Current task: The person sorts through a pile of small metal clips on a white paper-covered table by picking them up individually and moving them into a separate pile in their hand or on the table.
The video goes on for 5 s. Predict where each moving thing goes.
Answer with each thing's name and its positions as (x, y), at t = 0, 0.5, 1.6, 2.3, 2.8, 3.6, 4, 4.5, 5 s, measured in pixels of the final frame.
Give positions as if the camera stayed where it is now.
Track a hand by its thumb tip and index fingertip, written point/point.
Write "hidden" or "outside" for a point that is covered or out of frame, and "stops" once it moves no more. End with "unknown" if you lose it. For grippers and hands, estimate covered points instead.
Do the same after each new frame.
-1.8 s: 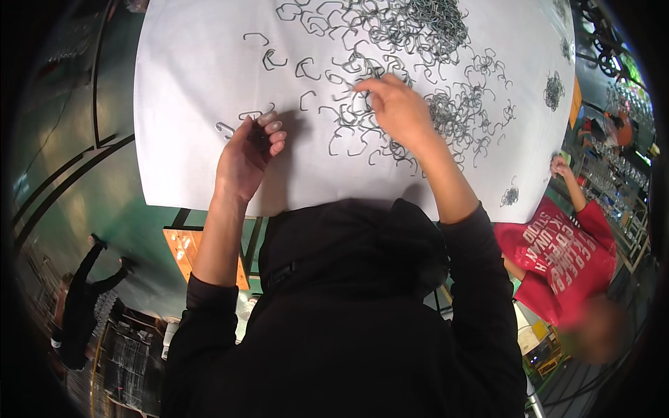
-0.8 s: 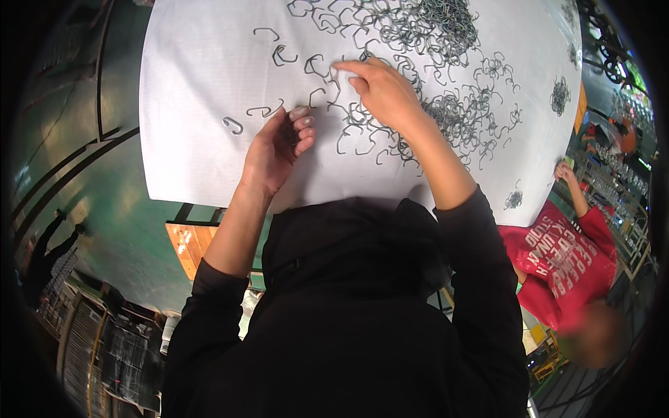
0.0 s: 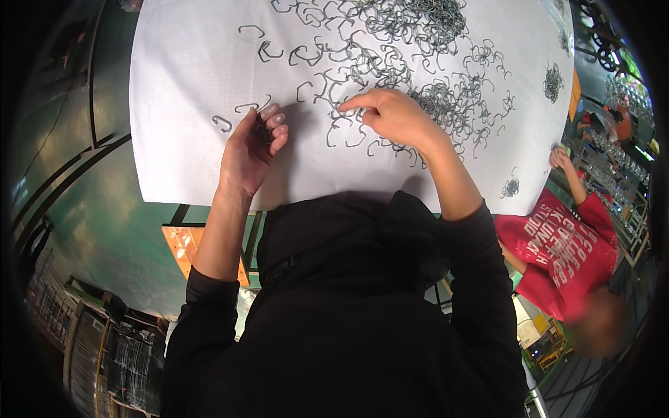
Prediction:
bunch of small metal clips: (261, 131) (260, 132) (275, 136) (273, 134) (271, 133) (287, 125) (286, 128) (327, 128) (316, 132)
C-shaped metal clip: hidden hidden hidden hidden hidden hidden (424, 66) (374, 106) hidden
left hand: (251, 111)/(276, 110) (252, 111)/(276, 110) (266, 110)/(295, 112) unknown
right hand: (367, 112)/(351, 109) (373, 94)/(355, 82) (322, 96)/(324, 88) (351, 87)/(360, 55) (360, 88)/(358, 71) (372, 100)/(385, 73) (432, 70)/(433, 69) (382, 110)/(381, 104) (392, 73)/(396, 72)

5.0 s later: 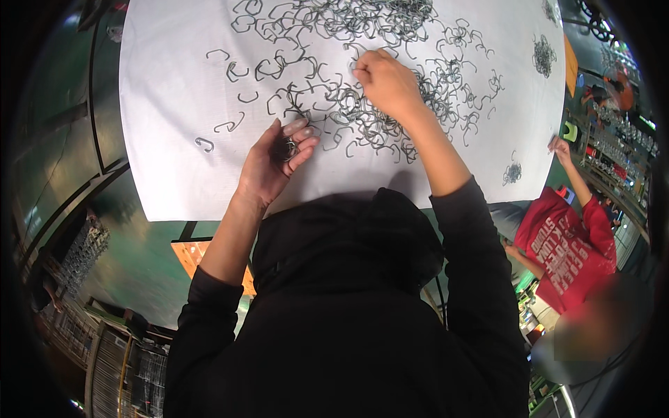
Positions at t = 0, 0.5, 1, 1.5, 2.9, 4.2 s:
bunch of small metal clips: (286, 147) (292, 136) (306, 143) (308, 140) (278, 152) (247, 163)
left hand: (276, 121)/(305, 121) (280, 112)/(309, 114) (297, 116)/(327, 120) (299, 113)/(326, 118) (269, 127)/(293, 130) (233, 142)/(258, 144)
right hand: (360, 72)/(365, 70) (343, 73)/(347, 68) (362, 95)/(364, 93) (348, 103)/(349, 101) (354, 82)/(350, 78) (327, 68)/(331, 66)

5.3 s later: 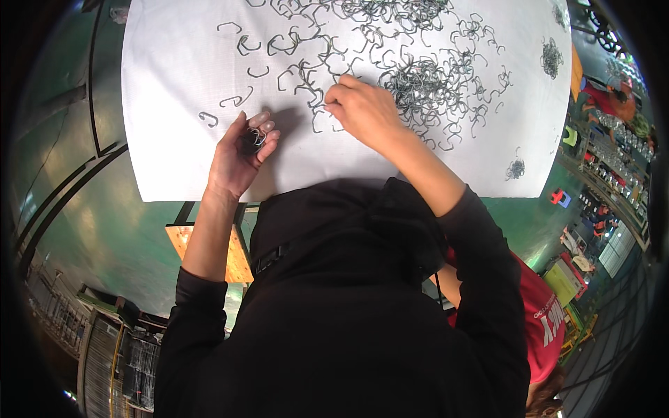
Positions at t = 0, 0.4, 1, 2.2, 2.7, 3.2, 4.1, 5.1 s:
bunch of small metal clips: (252, 139) (282, 141) (273, 136) (270, 149) (294, 123) (310, 105) (259, 105) (279, 104)
left hand: (240, 115)/(267, 118) (270, 112)/(300, 120) (267, 109)/(290, 114) (269, 110)/(287, 128) (289, 86)/(317, 107) (304, 73)/(332, 84) (246, 76)/(274, 80) (268, 73)/(299, 79)
right hand: (335, 107)/(336, 104) (333, 110)/(329, 104) (391, 112)/(379, 103) (405, 83)/(396, 63) (391, 56)/(396, 54) (379, 60)/(371, 44) (365, 38)/(354, 28) (332, 36)/(335, 37)

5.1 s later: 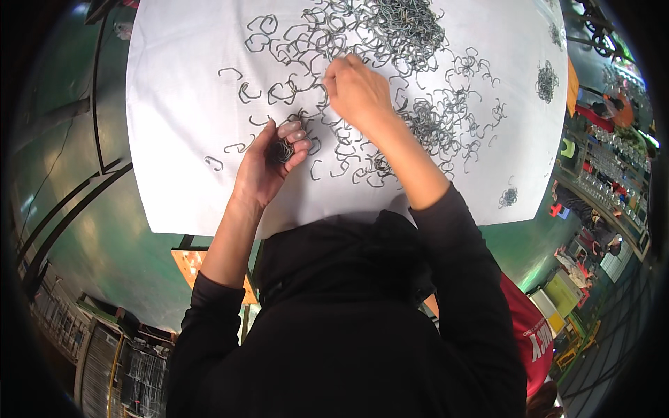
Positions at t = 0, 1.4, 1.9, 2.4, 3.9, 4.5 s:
bunch of small metal clips: (280, 152) (260, 159) (261, 161) (261, 163) (228, 132) (224, 144)
left hand: (269, 120)/(298, 126) (254, 117)/(254, 151) (257, 118)/(257, 152) (257, 118)/(257, 152) (210, 108)/(232, 104) (206, 122)/(227, 119)
right hand: (329, 81)/(332, 81) (339, 56)/(331, 41) (321, 68)/(301, 43) (341, 55)/(336, 39) (314, 55)/(314, 52) (295, 48)/(301, 46)

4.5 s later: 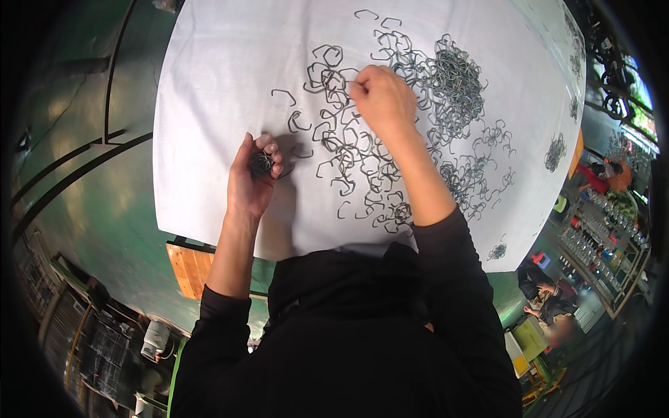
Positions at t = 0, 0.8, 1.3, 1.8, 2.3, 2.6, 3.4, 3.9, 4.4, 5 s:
bunch of small metal clips: (261, 163) (262, 160) (262, 161) (263, 160) (297, 148) (281, 154) (269, 177) stops
C-shaped metal clip: hidden hidden hidden (355, 56) (321, 118) hidden hidden hidden hidden hidden
left hand: (246, 135)/(269, 138) (248, 132)/(269, 139) (247, 133)/(269, 139) (252, 131)/(268, 141) (282, 118)/(312, 121) (271, 123)/(288, 133) (265, 135)/(265, 168) (265, 134)/(267, 165) (265, 132)/(267, 162) (269, 137)/(268, 167)
right hand: (353, 86)/(358, 84) (383, 121)/(394, 88) (374, 111)/(372, 81) (363, 53)/(370, 51) (335, 114)/(339, 107) (376, 71)/(380, 67) (347, 83)/(346, 77) (363, 76)/(369, 60) (393, 96)/(405, 70) (411, 118)/(419, 95)

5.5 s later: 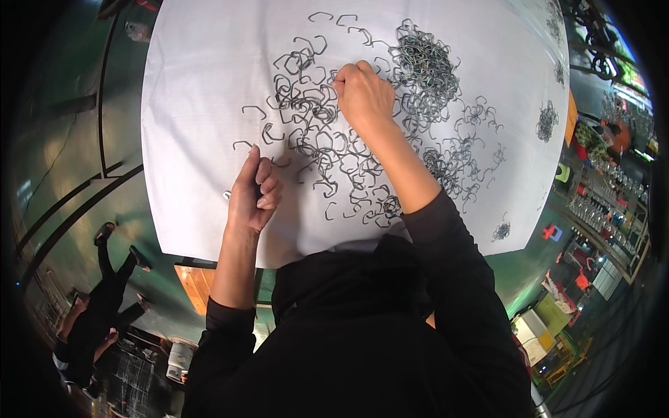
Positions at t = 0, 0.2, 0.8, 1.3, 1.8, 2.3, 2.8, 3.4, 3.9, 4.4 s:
bunch of small metal clips: (257, 188) (272, 180) (273, 174) (276, 176) (290, 174) (288, 175) (286, 176) (312, 186) (286, 195) (277, 192)
left hand: (251, 149)/(256, 180) (263, 145)/(275, 170) (266, 143)/(278, 158) (267, 145)/(279, 158) (276, 147)/(298, 146) (275, 148)/(301, 147) (275, 144)/(291, 157) (304, 152)/(316, 171) (283, 156)/(281, 189) (272, 152)/(271, 185)
right hand: (338, 84)/(344, 82) (341, 87)/(345, 86) (349, 131)/(352, 109) (358, 97)/(365, 94) (367, 99)/(374, 98) (366, 96)/(373, 94) (360, 126)/(365, 120) (379, 134)/(382, 133) (383, 134)/(385, 115) (397, 119)/(401, 104)

